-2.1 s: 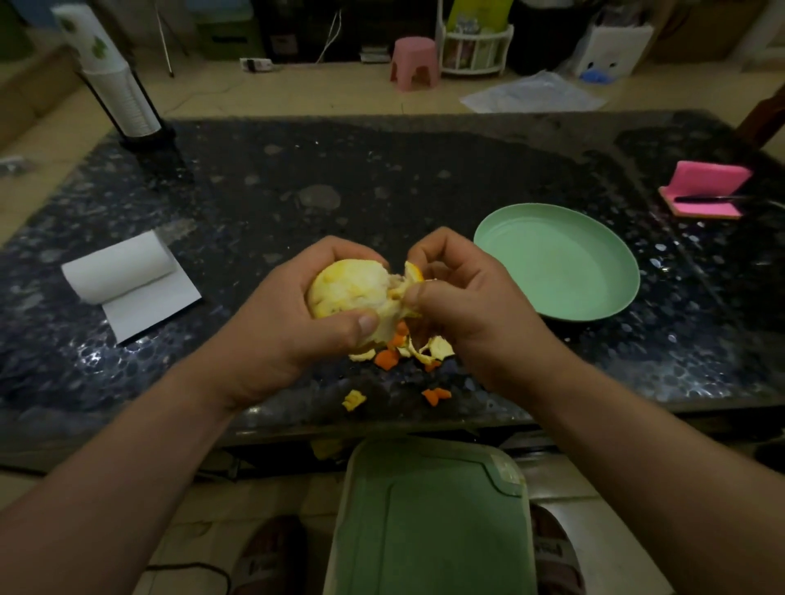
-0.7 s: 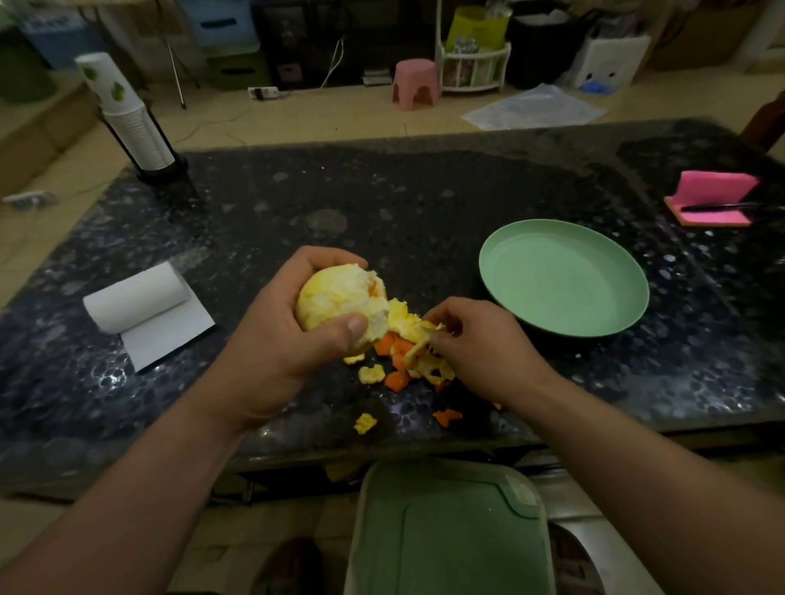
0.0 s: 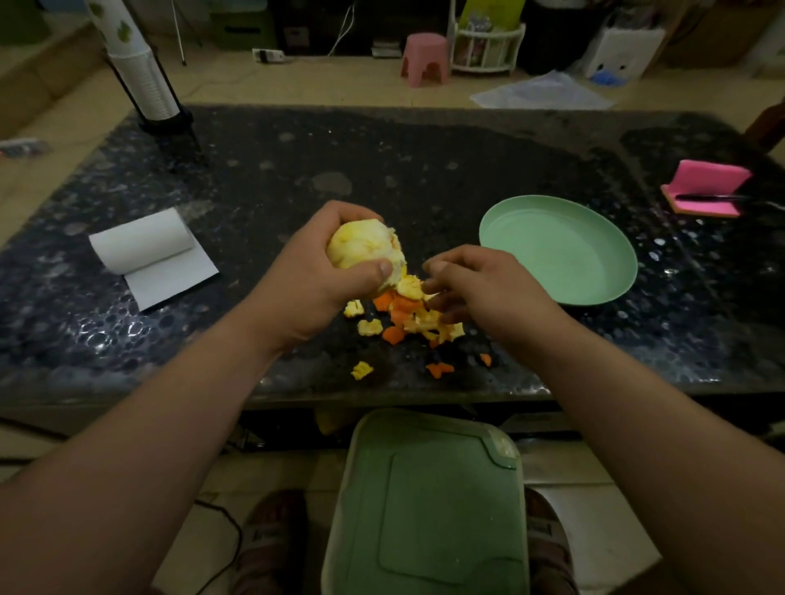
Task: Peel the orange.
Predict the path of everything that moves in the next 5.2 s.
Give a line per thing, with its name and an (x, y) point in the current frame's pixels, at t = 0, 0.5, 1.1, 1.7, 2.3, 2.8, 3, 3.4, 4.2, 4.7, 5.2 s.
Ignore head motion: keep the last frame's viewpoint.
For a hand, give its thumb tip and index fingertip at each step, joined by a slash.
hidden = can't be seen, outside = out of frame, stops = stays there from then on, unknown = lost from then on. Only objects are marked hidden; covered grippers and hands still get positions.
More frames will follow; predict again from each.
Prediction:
partly peeled orange: (365, 255) (375, 262) (347, 264) (330, 273) (272, 244) (309, 258) (334, 258) (342, 261) (329, 254) (334, 253) (394, 244)
pile of orange peel scraps: (411, 313) (411, 313) (402, 307) (415, 303) (440, 285) (442, 277) (406, 279) (420, 285) (400, 251) (395, 259) hidden
left hand: (388, 264)/(378, 226) (400, 273)/(383, 237) (362, 247)/(354, 237) (325, 231)/(338, 249) (256, 205)/(282, 219) (292, 218)/(320, 235) (322, 225)/(345, 237) (330, 227)/(354, 243) (319, 219)/(348, 237) (323, 217)/(354, 236) (362, 220)/(426, 243)
right hand: (438, 264)/(428, 267) (454, 262)/(441, 278) (405, 362)/(422, 274) (335, 379)/(336, 311) (328, 306)/(332, 269) (360, 287)/(353, 261) (399, 290)/(395, 249) (415, 328)/(422, 255) (376, 266)/(392, 246) (381, 265)/(395, 240) (378, 286)/(401, 205)

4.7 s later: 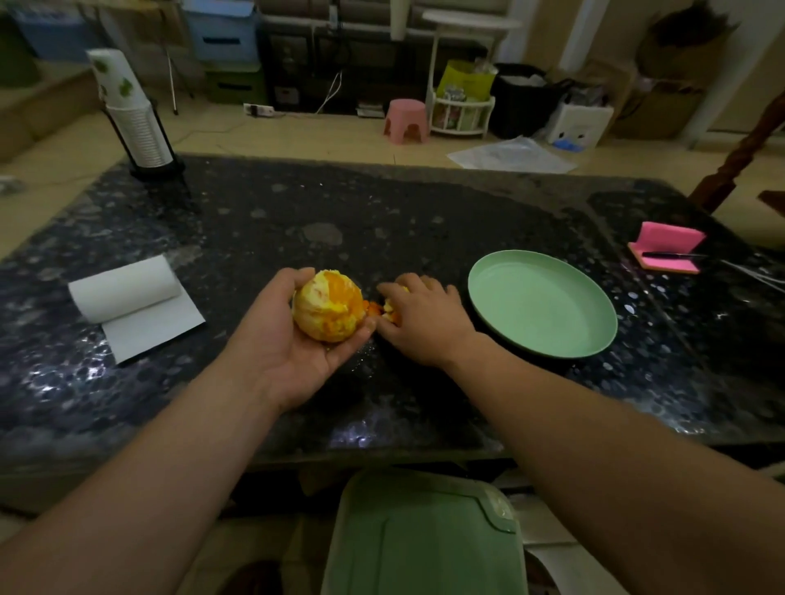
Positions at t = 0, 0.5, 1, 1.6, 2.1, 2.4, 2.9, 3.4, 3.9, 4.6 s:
partly peeled orange: (329, 305) (390, 299) (413, 293) (392, 293) (373, 282) (375, 284) (377, 290) (382, 301) (378, 305) (381, 323)
pile of orange peel scraps: (386, 310) hidden hidden (431, 329) stops
left hand: (320, 271)/(348, 289) (359, 275)/(421, 297) (388, 277)/(411, 285) (392, 269)/(395, 259) (401, 301)/(369, 259) (406, 304)/(378, 265) (411, 316)/(384, 258) (413, 335)/(391, 273) (405, 338)/(387, 282) (406, 365)/(386, 316)
right hand: (372, 316)/(385, 291) (375, 342)/(397, 261) (397, 333)/(421, 244) (389, 331)/(409, 246) (418, 285)/(415, 273) (414, 287)/(413, 277) (411, 294)/(415, 286) (416, 305)/(420, 302) (413, 308)/(416, 303) (413, 328)/(423, 334)

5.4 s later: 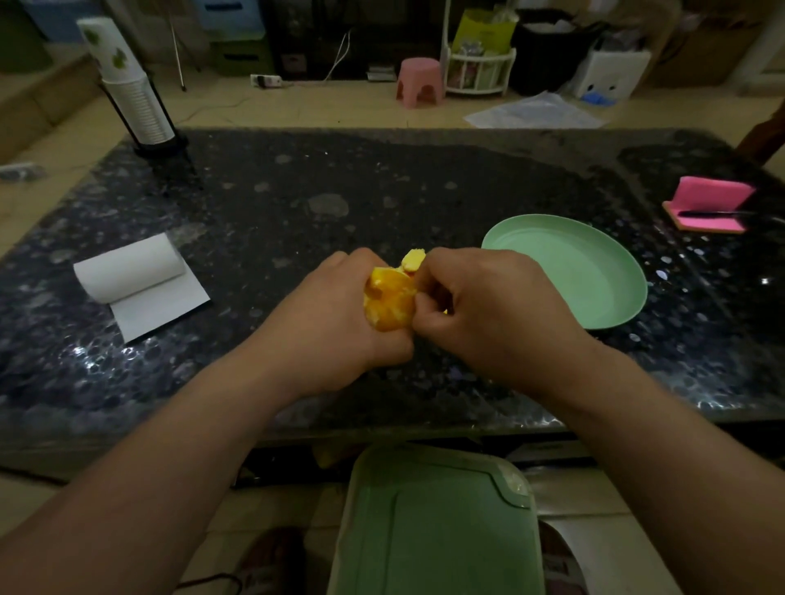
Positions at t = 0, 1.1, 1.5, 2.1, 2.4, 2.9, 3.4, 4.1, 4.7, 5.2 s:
partly peeled orange: (388, 299) (391, 273) (377, 262) (366, 254) (373, 281) (385, 286) (374, 277) (355, 263) (376, 277) (370, 266)
pale piece of orange pith: hidden hidden hidden hidden hidden hidden hidden (449, 247) (420, 349) (420, 349)
left hand: (414, 340)/(396, 286) (422, 315)/(395, 245) (412, 289)/(388, 236) (397, 275)/(379, 235) (402, 304)/(380, 257) (404, 322)/(383, 247) (395, 300)/(384, 255) (350, 256)/(394, 252) (379, 285)/(386, 256) (403, 299)/(370, 215)
right hand: (420, 295)/(429, 299) (430, 271)/(431, 278) (432, 259)/(424, 267) (439, 265)/(428, 276) (430, 292)/(415, 287) (419, 294)/(415, 298) (426, 279)/(423, 285) (441, 267)/(439, 259) (429, 271)/(422, 264) (412, 272)/(415, 264)

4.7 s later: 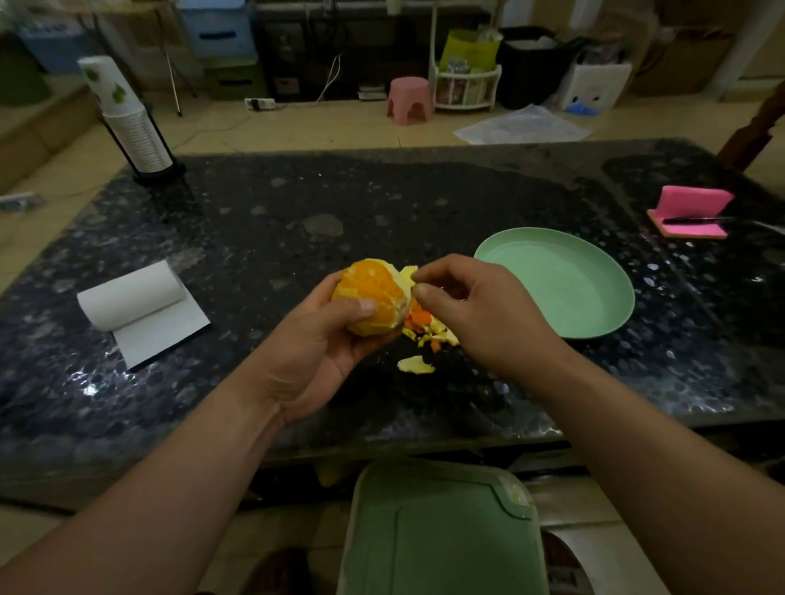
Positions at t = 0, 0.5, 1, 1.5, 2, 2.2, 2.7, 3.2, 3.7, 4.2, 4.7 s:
partly peeled orange: (370, 297) (363, 287) (371, 300) (363, 299) (371, 309) (375, 319) (376, 320) (373, 312) (382, 308) (379, 306) (371, 311)
left hand: (373, 305)/(380, 275) (397, 318)/(363, 239) (345, 263)/(362, 245) (325, 262)/(386, 277) (349, 271)/(375, 284) (360, 278)/(378, 287) (365, 276)/(378, 288) (360, 268)/(371, 270) (359, 260)/(378, 271) (361, 264)/(378, 267) (350, 271)/(375, 281)
right hand: (422, 289)/(415, 282) (404, 292)/(406, 284) (414, 290)/(411, 288) (410, 285)/(400, 283) (406, 302)/(406, 299) (406, 313)/(409, 306) (404, 316)/(414, 312) (397, 307)/(406, 307) (415, 302)/(411, 295) (418, 306)/(418, 302) (427, 294)/(418, 290)

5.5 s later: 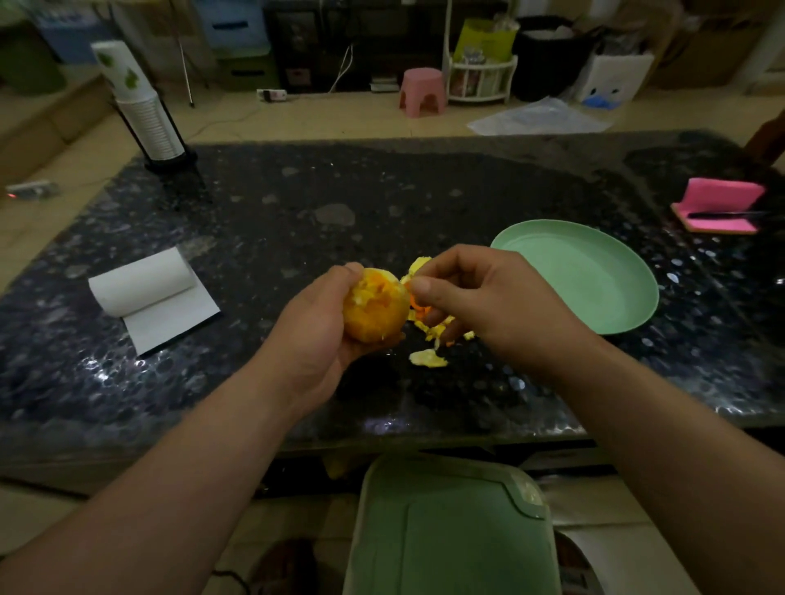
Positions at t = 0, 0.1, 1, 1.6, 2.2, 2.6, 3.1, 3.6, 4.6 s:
partly peeled orange: (375, 305) (378, 306) (386, 301) (381, 303) (389, 304) (396, 304) (384, 301) (393, 305) (390, 296)
left hand: (357, 266)/(372, 276) (360, 267)/(378, 277) (359, 265)/(387, 266) (358, 264)/(376, 272) (377, 263)/(392, 264) (373, 263)/(393, 265) (357, 264)/(378, 270) (373, 267)/(397, 266) (361, 258)/(386, 255)
right hand: (417, 284)/(419, 288) (405, 295)/(412, 295) (429, 307)/(433, 312) (448, 283)/(440, 279) (423, 307)/(423, 301) (434, 311)/(435, 302) (446, 275)/(436, 282) (425, 301)/(424, 300) (426, 293)/(422, 288)

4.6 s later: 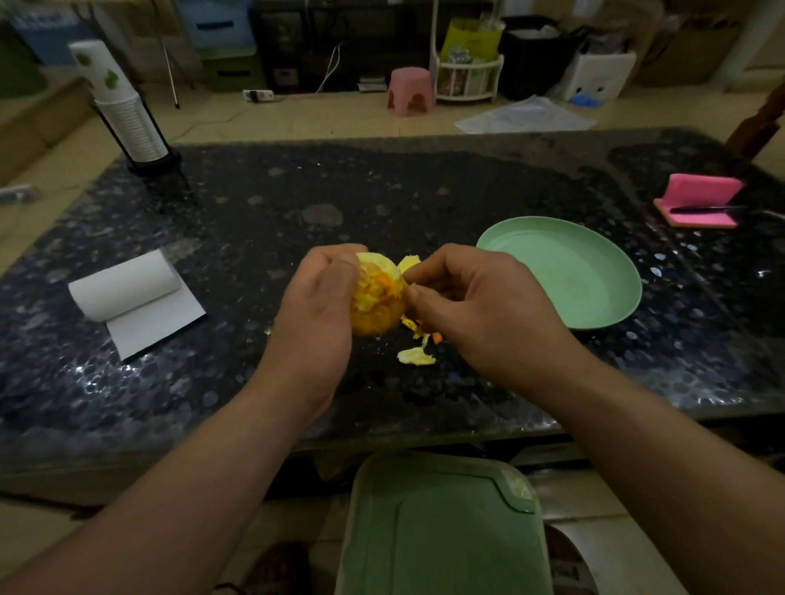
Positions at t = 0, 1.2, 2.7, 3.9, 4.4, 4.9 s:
left hand: (344, 257)/(370, 253) (333, 258)/(368, 257) (338, 269)/(379, 270) (365, 262)/(381, 262) (342, 255)/(371, 265) (363, 252)/(382, 259)
right hand: (410, 290)/(406, 286) (408, 294)/(414, 295) (429, 294)/(435, 312) (415, 302)/(417, 311) (412, 298)/(412, 292) (411, 302)/(424, 310)

